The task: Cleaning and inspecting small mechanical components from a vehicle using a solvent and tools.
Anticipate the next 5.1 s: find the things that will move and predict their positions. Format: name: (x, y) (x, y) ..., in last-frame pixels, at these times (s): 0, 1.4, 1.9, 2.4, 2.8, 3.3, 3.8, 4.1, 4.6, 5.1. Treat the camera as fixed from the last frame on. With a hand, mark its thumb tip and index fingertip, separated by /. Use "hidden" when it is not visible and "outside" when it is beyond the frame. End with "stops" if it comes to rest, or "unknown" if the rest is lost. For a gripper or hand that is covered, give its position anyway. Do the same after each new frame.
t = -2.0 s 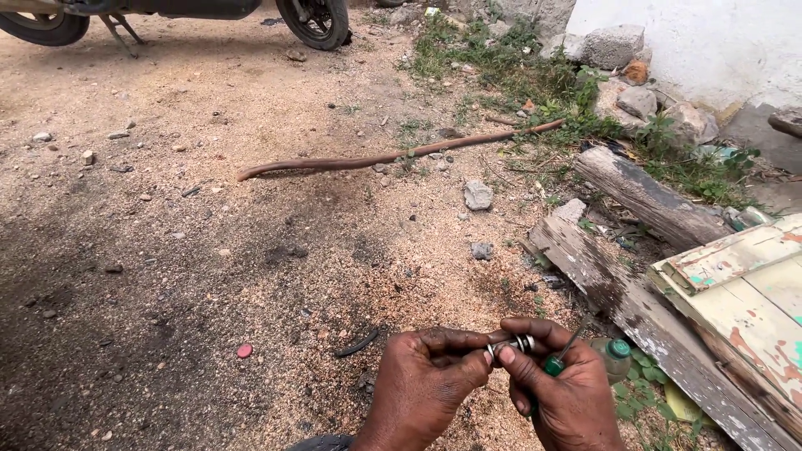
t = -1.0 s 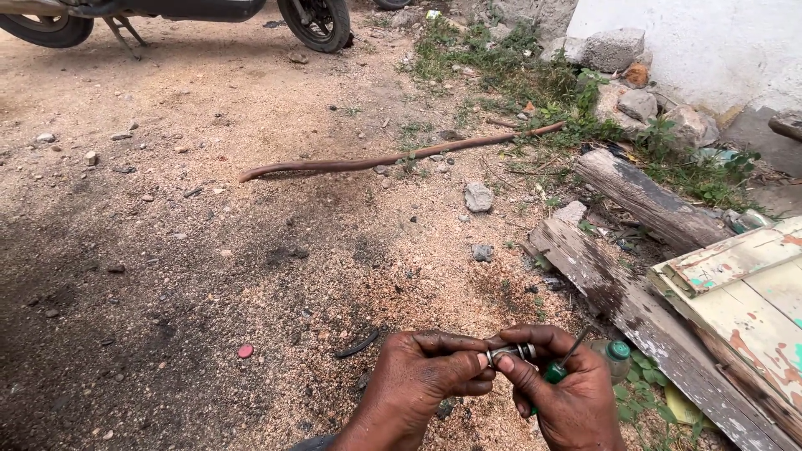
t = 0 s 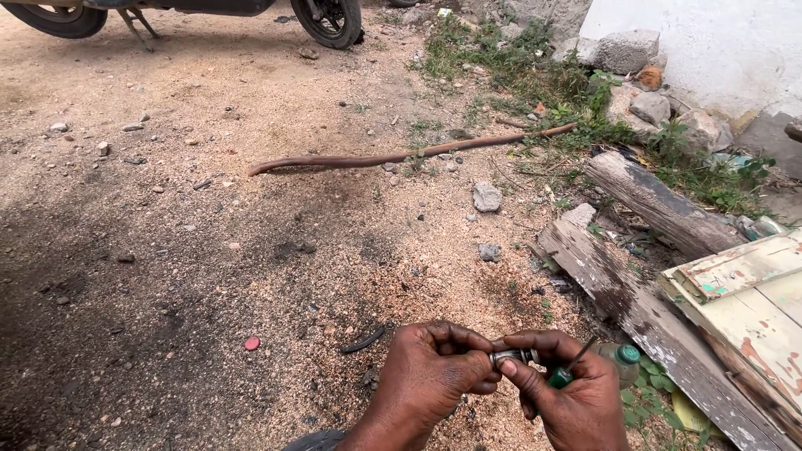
small metal spool-shaped piston: (515, 357) hidden (528, 367) (532, 377) (535, 375) (526, 373) (713, 426) outside outside outside
green-handled screwdriver: (560, 376) (531, 394) (551, 377) (555, 385) (558, 383) (546, 378) outside outside outside outside
left hand: (489, 357)/(485, 352) (467, 335)/(473, 338) (463, 348)/(473, 339) (463, 362)/(480, 333) (473, 358)/(488, 332) (475, 352)/(480, 338) (425, 356)/(433, 352) (392, 361)/(397, 361) (386, 360)/(395, 354) (387, 353)/(391, 355)
right hand: (508, 366)/(509, 347) (511, 347)/(487, 336) (511, 365)/(490, 337) (490, 393)/(485, 358) (494, 386)/(494, 359) (487, 383)/(485, 355) (700, 420)/(686, 399) outside outside outside

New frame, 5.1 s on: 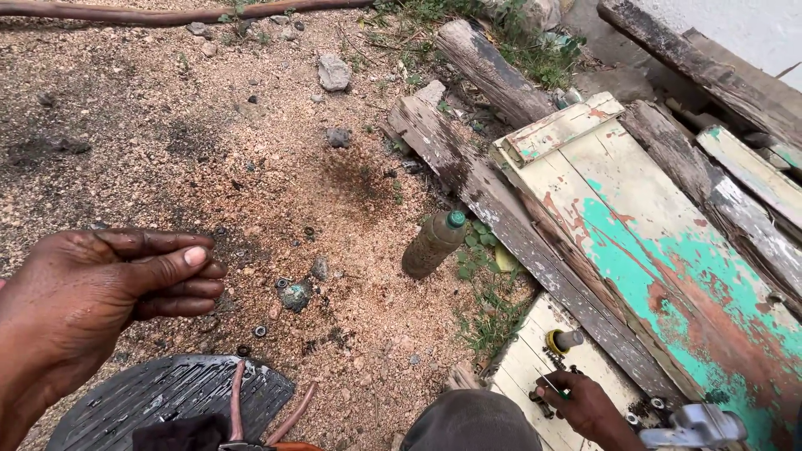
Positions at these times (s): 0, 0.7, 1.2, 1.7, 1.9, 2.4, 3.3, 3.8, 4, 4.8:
small metal spool-shaped piston: (541, 402) (554, 390) stops
small round metal washer: hidden hidden hidden (222, 219) hidden hidden (247, 215) (245, 207) (240, 214) (262, 217)
green-handled screwdriver: (560, 393) (608, 421) hidden hidden hidden hidden hidden hidden hidden hidden
dirty plastic solvent bottle with green cap: (434, 244) (434, 244) (390, 251) (387, 135) outside (381, 143) (424, 165) (426, 172) (434, 187) (447, 170)
left hand: (189, 252)/(202, 254) (187, 266)/(196, 264) (209, 251)/(217, 242) (215, 197)/(232, 204) (251, 225)/(252, 223) (251, 219)/(255, 217) (246, 196)/(260, 191) (247, 208)/(253, 191) (244, 214)/(250, 188) (248, 216)/(249, 201)
right hand: (538, 388)/(543, 388) (595, 380)/(610, 367) (415, 231)/(407, 212) (438, 198)/(451, 159) (407, 145)/(420, 97) (334, 201)/(350, 168) (330, 210)/(344, 160) (330, 213)/(347, 160) (345, 222)/(355, 185) (360, 202)/(374, 178)

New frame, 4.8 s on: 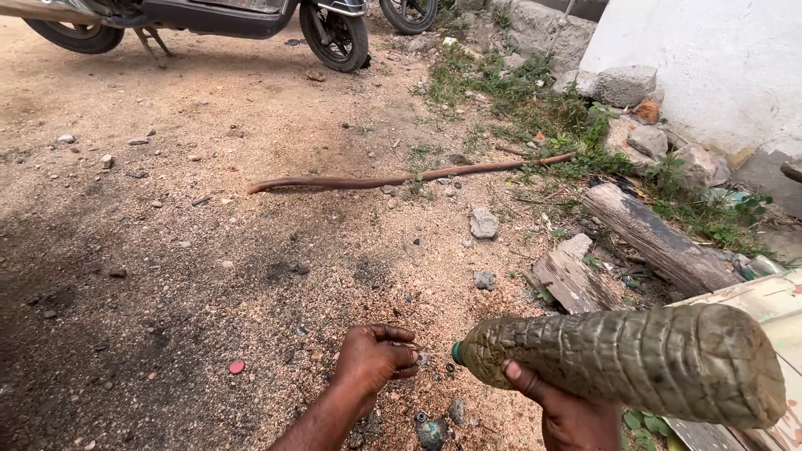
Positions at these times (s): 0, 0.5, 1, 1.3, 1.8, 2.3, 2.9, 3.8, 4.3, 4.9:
dirty plastic solvent bottle with green cap: (614, 360) (580, 343) (543, 394) (551, 408) (557, 414) stops
left hand: (410, 355)/(412, 341) (411, 352)/(412, 340) (442, 364)/(446, 358) (467, 386)/(472, 377) (530, 427)/(533, 387) outside outside outside/(357, 439) (345, 397)/(343, 385) (350, 385)/(335, 387)
right hand: (515, 367)/(529, 344) (551, 333)/(549, 333) (572, 371)/(539, 395) (612, 371)/(587, 395) (542, 418)/(536, 420) outside outside outside (638, 348)/(481, 344) (545, 339)/(463, 344)

